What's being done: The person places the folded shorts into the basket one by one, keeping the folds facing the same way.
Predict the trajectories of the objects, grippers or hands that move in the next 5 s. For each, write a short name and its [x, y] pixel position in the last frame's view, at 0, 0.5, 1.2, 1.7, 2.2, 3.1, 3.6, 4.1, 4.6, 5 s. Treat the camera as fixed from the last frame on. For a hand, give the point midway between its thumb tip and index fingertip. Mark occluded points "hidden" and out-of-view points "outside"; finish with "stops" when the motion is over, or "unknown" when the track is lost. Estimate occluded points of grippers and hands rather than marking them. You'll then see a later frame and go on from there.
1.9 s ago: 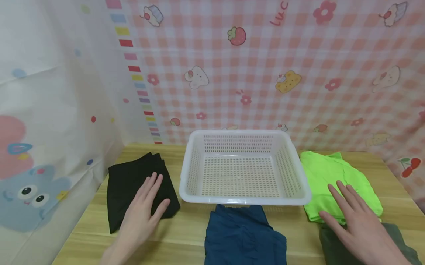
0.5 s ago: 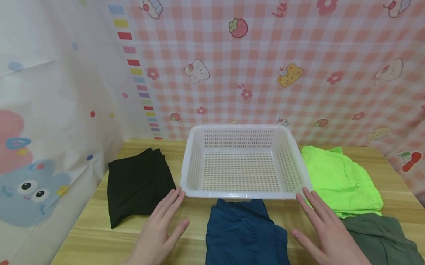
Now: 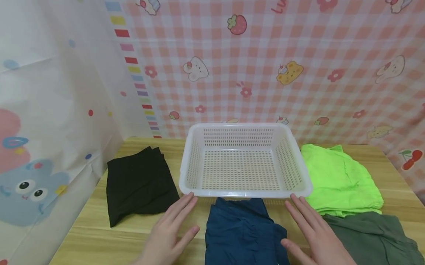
left hand: [199, 208] [211, 214] [215, 212] [214, 210] [219, 218] [222, 218] [227, 224] [230, 223] [230, 224] [230, 229]
right hand: [277, 216] [269, 221] [263, 220] [260, 222] [257, 227] [256, 220] [256, 221] [261, 220] [256, 233] [257, 232]

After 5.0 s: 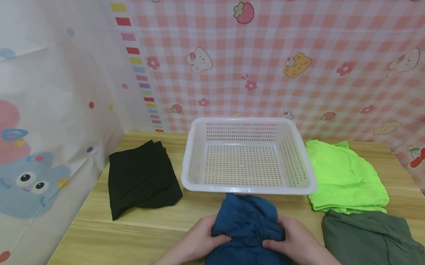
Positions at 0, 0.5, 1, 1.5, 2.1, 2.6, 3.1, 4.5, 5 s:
folded dark blue shorts: [247, 233] [250, 230] [250, 227] [249, 224] [251, 217] [252, 212] [252, 208] [247, 185] [245, 178]
left hand: [233, 226] [231, 223] [231, 218] [230, 214] [225, 204] [223, 198] [220, 193] [209, 173] [208, 165]
right hand: [259, 229] [263, 230] [269, 214] [269, 228] [270, 206] [273, 199] [273, 190] [264, 162] [263, 154]

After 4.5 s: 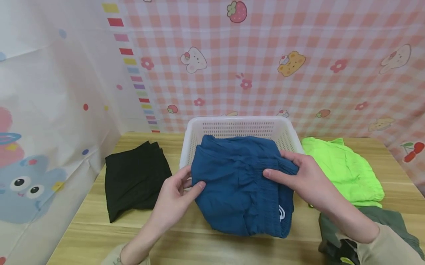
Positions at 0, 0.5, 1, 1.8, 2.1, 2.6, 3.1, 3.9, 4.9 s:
folded dark blue shorts: [244, 184] [241, 177] [240, 170] [241, 162] [240, 159] [238, 156] [238, 152] [238, 154] [238, 157]
left hand: [205, 173] [204, 165] [202, 157] [202, 146] [201, 143] [200, 139] [200, 136] [200, 137] [204, 138]
right hand: [260, 160] [259, 153] [256, 147] [253, 136] [251, 133] [248, 128] [246, 124] stops

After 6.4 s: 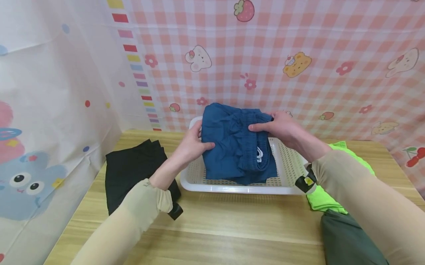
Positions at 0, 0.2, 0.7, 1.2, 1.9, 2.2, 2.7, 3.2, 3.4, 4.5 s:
folded dark blue shorts: [237, 144] [235, 144] [236, 151] [236, 155] [239, 156] [239, 156] [239, 157] [238, 159] stops
left hand: [212, 132] [212, 135] [212, 140] [213, 144] [215, 143] [215, 145] [215, 141] [216, 148] [216, 152] [218, 158]
right hand: [246, 126] [245, 127] [246, 133] [249, 135] [251, 140] [250, 144] [251, 144] [251, 145] [254, 147] [253, 151]

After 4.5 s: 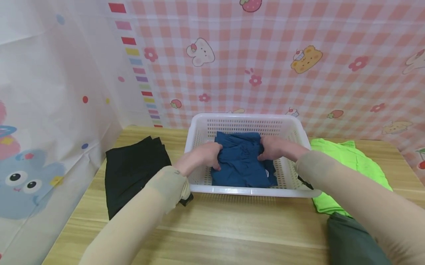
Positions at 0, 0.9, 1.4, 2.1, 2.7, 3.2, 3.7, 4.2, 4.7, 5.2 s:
left hand: [220, 156] [222, 141] [216, 135] [201, 147] [183, 155] [166, 160] [154, 164] [146, 165] [134, 164] [121, 165]
right hand: [257, 150] [254, 140] [252, 140] [244, 156] [227, 167] [208, 176] [192, 181] [184, 184] [170, 190] [157, 197]

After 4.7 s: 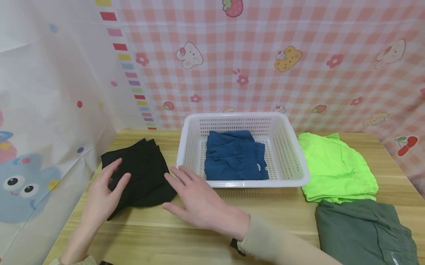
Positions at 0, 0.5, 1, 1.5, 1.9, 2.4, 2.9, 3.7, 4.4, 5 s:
folded black shorts: [137, 176] [137, 176] [137, 176] [137, 176] [137, 176] [137, 176] [138, 179] [137, 186] [140, 195] [139, 196]
left hand: [130, 165] [117, 166] [114, 169] [109, 172] [109, 172] [114, 172] [115, 174] [118, 176] [125, 188] [120, 181]
right hand: [166, 187] [153, 195] [147, 197] [148, 189] [155, 184] [161, 177] [163, 181] [164, 177] [166, 183] [165, 185]

